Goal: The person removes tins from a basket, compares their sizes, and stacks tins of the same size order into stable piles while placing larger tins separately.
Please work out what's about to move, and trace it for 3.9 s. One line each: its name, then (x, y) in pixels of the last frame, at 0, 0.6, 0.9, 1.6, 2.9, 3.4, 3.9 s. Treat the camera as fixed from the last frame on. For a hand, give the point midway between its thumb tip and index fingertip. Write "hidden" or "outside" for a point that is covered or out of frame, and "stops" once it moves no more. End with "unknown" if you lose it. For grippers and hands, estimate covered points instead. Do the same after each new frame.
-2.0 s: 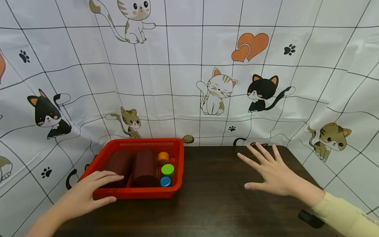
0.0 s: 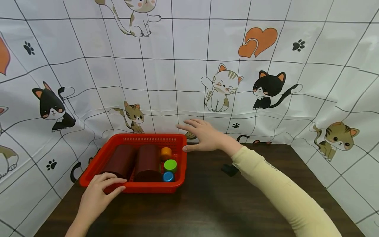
small orange tin: (166, 153) (166, 153) (166, 153) (166, 153) (165, 147) (161, 141) (158, 133)
right hand: (178, 137) (156, 130) (154, 129) (157, 142) (162, 145) (157, 139) (155, 131)

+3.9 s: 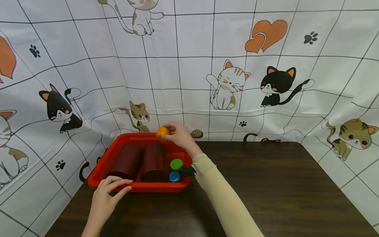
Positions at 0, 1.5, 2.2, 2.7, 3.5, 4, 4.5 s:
small orange tin: (163, 134) (188, 125) (201, 129) (213, 135) (212, 154) (210, 159) (210, 160)
right hand: (160, 131) (186, 124) (200, 127) (211, 133) (209, 154) (207, 158) (207, 158)

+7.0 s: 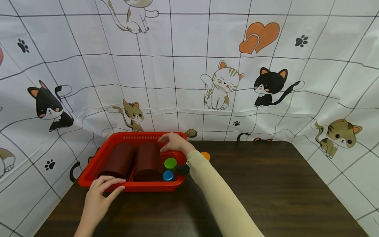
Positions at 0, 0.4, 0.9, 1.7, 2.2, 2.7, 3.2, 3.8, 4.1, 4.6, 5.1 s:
small green tin: (171, 164) (171, 164) (171, 164) (169, 164) (166, 166) (166, 163) (162, 155) (162, 148) (164, 145) (177, 135) (192, 138)
right hand: (158, 146) (159, 153) (165, 162) (164, 166) (162, 165) (160, 163) (158, 153) (158, 146) (160, 143) (174, 134) (188, 137)

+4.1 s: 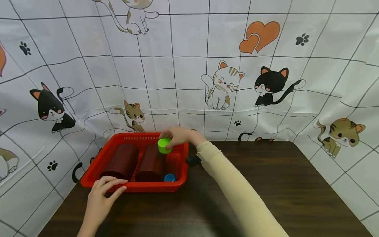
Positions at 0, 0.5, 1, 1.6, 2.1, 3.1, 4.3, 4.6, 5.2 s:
small green tin: (165, 145) (178, 135) (193, 138) (203, 144) (204, 149) stops
right hand: (161, 143) (174, 134) (188, 137) (198, 142) (201, 147) (201, 151) (199, 148) (196, 144) (186, 139)

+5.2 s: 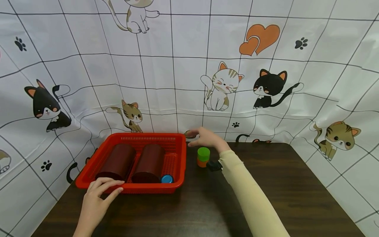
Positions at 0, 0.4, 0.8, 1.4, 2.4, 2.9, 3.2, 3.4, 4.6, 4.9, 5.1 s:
small blue tin: (167, 179) (167, 179) (167, 179) (167, 179) (163, 180) (163, 179) (164, 175) (164, 172) (163, 152) (164, 149) (165, 146)
right hand: (185, 139) (174, 140) (164, 151) (161, 170) (160, 181) (162, 180) (161, 176) (161, 173) (157, 152) (160, 149) (160, 145)

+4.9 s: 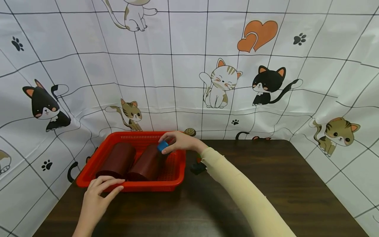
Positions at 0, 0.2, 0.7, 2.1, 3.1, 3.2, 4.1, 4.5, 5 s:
small blue tin: (163, 147) (165, 144) (171, 141) (200, 134) (204, 144) stops
right hand: (159, 147) (160, 144) (166, 140) (195, 133) (201, 143) stops

